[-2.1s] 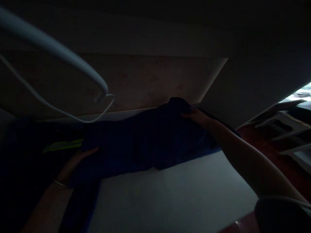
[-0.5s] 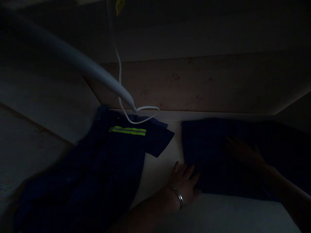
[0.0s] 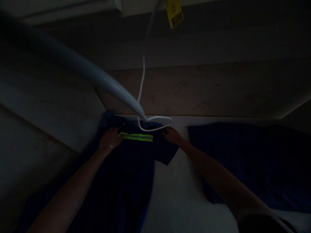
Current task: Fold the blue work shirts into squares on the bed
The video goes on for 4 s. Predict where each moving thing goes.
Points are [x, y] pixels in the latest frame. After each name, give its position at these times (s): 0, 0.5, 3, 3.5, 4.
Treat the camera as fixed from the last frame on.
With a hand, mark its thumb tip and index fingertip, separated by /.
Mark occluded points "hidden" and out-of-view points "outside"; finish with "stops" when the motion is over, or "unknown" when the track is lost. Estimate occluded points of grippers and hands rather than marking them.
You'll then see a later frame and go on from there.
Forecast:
blue work shirt with bright neon stripe: [124, 173] [123, 169] hidden [186, 207] [185, 195]
left hand: [125, 134]/[120, 131] [106, 135]/[106, 135] unknown
right hand: [163, 133]/[164, 131] [149, 129]/[149, 126] unknown

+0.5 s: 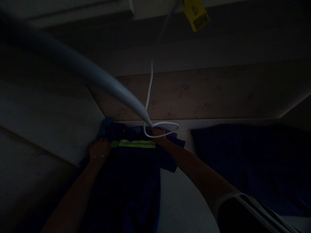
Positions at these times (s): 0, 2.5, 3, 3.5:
blue work shirt with bright neon stripe: [127, 181] hidden [201, 221] [198, 207]

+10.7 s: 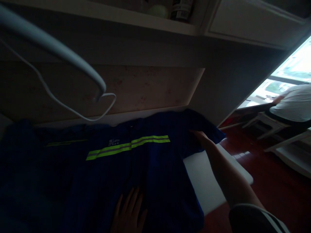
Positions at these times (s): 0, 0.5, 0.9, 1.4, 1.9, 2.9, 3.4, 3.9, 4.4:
left hand: [143, 208]/[144, 193] [142, 208]/[144, 193] [140, 206]/[143, 193] [122, 155]/[120, 147] [113, 153]/[112, 147] [83, 157]/[82, 151] [76, 158]/[75, 152] [87, 160]/[83, 154] [86, 159]/[81, 154]
right hand: [189, 130]/[191, 133] [192, 124]/[192, 123] [189, 123]/[193, 120] [174, 134]/[174, 129] [182, 130]/[184, 122] [136, 158]/[133, 152] [136, 158]/[133, 152] [169, 133]/[169, 129] [180, 132]/[183, 127]

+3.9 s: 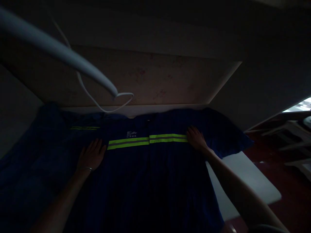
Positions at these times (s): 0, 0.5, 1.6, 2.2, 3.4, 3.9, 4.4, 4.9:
blue work shirt with bright neon stripe: [151, 172] [151, 172] [151, 172] [151, 172] [152, 175] [152, 176] [153, 178] [153, 178]
left hand: [104, 147]/[100, 140] [104, 146]/[99, 140] [125, 168]/[122, 153] [128, 214]/[124, 188] unknown
right hand: [187, 132]/[186, 127] [198, 132]/[201, 127] [172, 154]/[171, 142] [186, 187]/[185, 170] [205, 229]/[203, 218] [209, 224]/[206, 219] [181, 210]/[173, 202] [166, 195]/[161, 178]

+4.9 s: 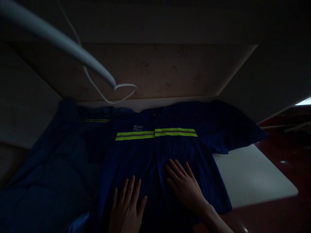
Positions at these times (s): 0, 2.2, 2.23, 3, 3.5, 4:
left hand: [141, 199]/[140, 180] [120, 137]/[120, 132] [120, 136]/[121, 132] [109, 149]/[110, 141] [107, 157]/[111, 154] [108, 152]/[106, 150]

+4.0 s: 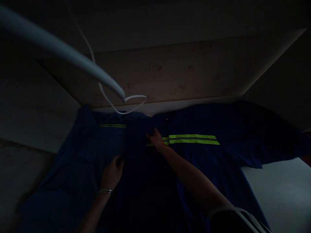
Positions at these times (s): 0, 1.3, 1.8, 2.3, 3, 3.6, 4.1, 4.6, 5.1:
left hand: [123, 159]/[121, 157] [145, 159]/[142, 148] [220, 157]/[219, 152] [208, 126]/[208, 122] [203, 128]/[213, 132] [204, 137]/[203, 129] [219, 156]/[217, 147] [142, 200]/[140, 186] [143, 187]/[141, 176]
right hand: [146, 135]/[148, 128] [216, 139]/[213, 138] [245, 137]/[252, 135] [248, 132]/[248, 132] [211, 154]/[205, 138] [229, 170]/[215, 164] [215, 193]/[209, 172] [212, 187]/[207, 171] [215, 185]/[208, 172]

